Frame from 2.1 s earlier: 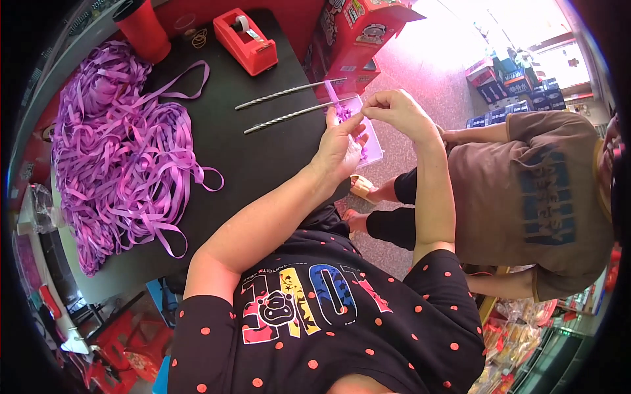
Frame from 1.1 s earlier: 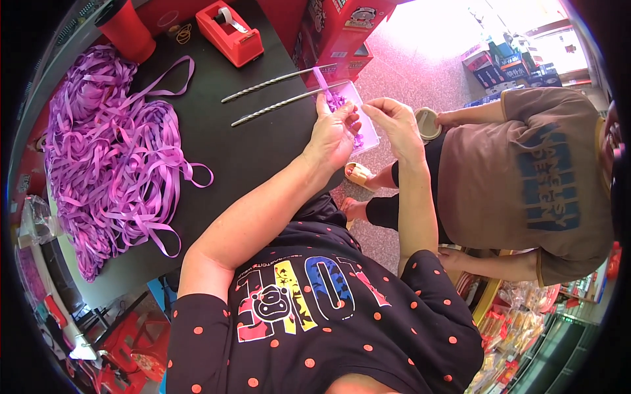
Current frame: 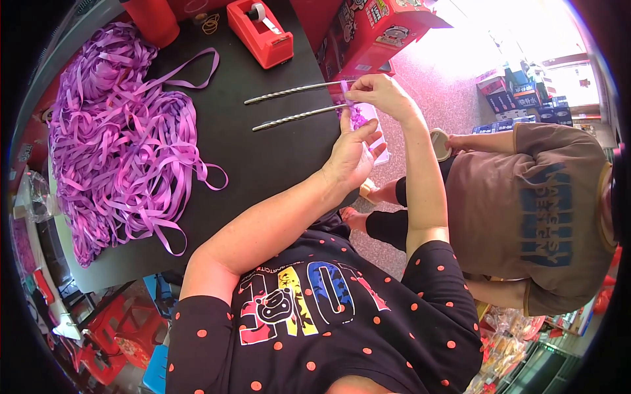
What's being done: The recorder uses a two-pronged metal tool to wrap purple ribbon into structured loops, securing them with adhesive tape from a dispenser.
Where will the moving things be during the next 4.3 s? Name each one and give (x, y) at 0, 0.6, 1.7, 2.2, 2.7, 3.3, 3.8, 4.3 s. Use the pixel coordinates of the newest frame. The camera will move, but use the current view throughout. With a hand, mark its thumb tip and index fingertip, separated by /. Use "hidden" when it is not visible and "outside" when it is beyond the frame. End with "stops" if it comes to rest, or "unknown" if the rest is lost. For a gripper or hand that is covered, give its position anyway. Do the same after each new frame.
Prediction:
left hand: (376, 121)/(355, 104) (368, 128)/(344, 112) (372, 135)/(353, 108) (372, 136)/(357, 106) (372, 135)/(359, 109) (373, 138)/(353, 111) (378, 153)/(354, 105) (376, 143)/(352, 103)
right hand: (350, 95)/(354, 95) (345, 102)/(334, 98) (361, 94)/(350, 100) (365, 91)/(359, 97) (344, 100)/(333, 101) (355, 93)/(347, 100) (338, 103)/(352, 108) (351, 92)/(344, 97)

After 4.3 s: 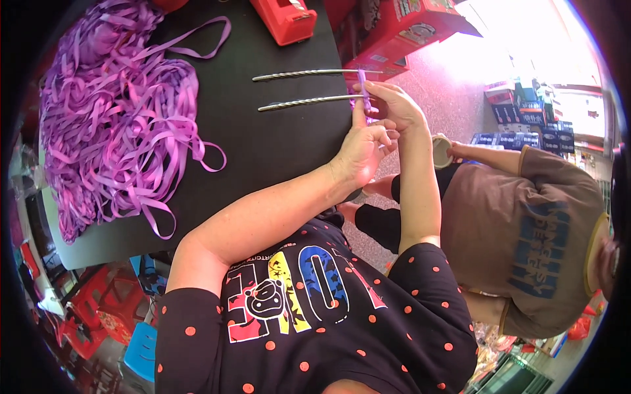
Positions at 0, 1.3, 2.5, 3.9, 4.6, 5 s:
purple ribbon strip: hidden hidden (422, 190) (352, 76) (350, 90) (337, 95)
left hand: (387, 142)/(367, 96) (134, 119)/(131, 110) (118, 161)/(111, 135) (366, 64)/(362, 57) (353, 75)/(350, 70) (344, 71)/(342, 69)
right hand: (367, 83)/(358, 88) (420, 103)/(424, 97) (460, 181)/(452, 180) (351, 88)/(338, 89) (358, 92)/(349, 90) (337, 85)/(336, 75)

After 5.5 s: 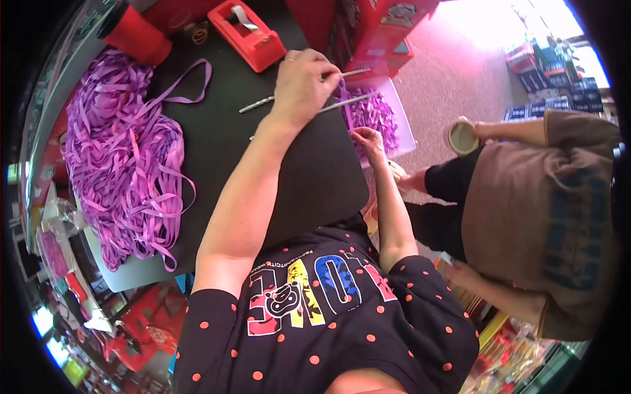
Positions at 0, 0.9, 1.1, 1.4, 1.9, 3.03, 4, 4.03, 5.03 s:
purple ribbon strip: (346, 106) (337, 113) (326, 111) (335, 114) (338, 119) (369, 152) (335, 46) (334, 47) (365, 129)
right hand: (348, 133)/(347, 132) (353, 150)/(352, 153) (351, 142)/(352, 145) (346, 147)/(349, 149) (348, 160)/(352, 159) (393, 231)/(401, 219) outside outside (420, 166)/(404, 146)

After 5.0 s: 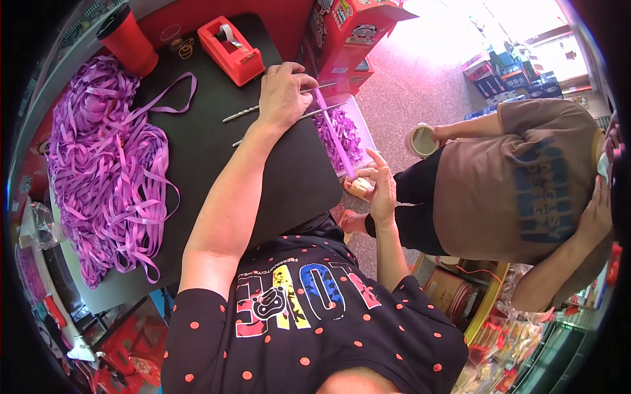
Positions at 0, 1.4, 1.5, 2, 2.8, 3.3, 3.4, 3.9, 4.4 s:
purple ribbon strip: (334, 136) (319, 107) (320, 109) (319, 100) (320, 98) (329, 97) stops
piece of clear tape: hidden hidden hidden hidden hidden (247, 37) (252, 35) (261, 53) (310, 77)
left hand: (307, 95)/(314, 85) (314, 82)/(314, 69) (316, 84)/(319, 74) (328, 110)/(354, 112) (313, 107)/(333, 107) (323, 106)/(338, 107) (324, 106)/(338, 107) (322, 106)/(344, 103) (327, 108)/(346, 110)
right hand: (387, 165)/(370, 150) (353, 117)/(336, 116) (354, 115)/(337, 114) (356, 103)/(340, 106) (308, 47)/(304, 43) (251, 38)/(257, 43) (254, 29)/(259, 34) (266, 54)/(270, 58) (315, 67)/(316, 76)

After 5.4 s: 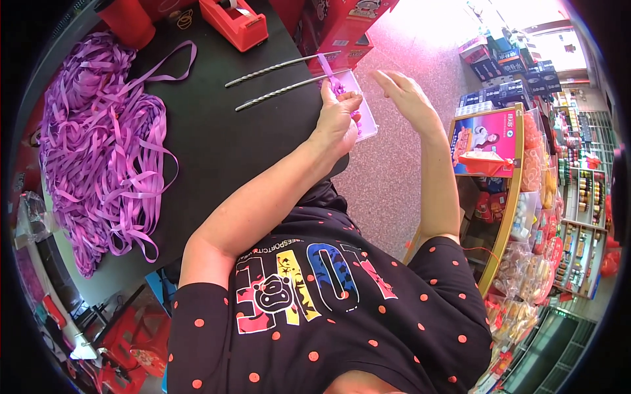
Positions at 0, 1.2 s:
right hand: (374, 78)/(370, 80) (327, 66)/(331, 71)

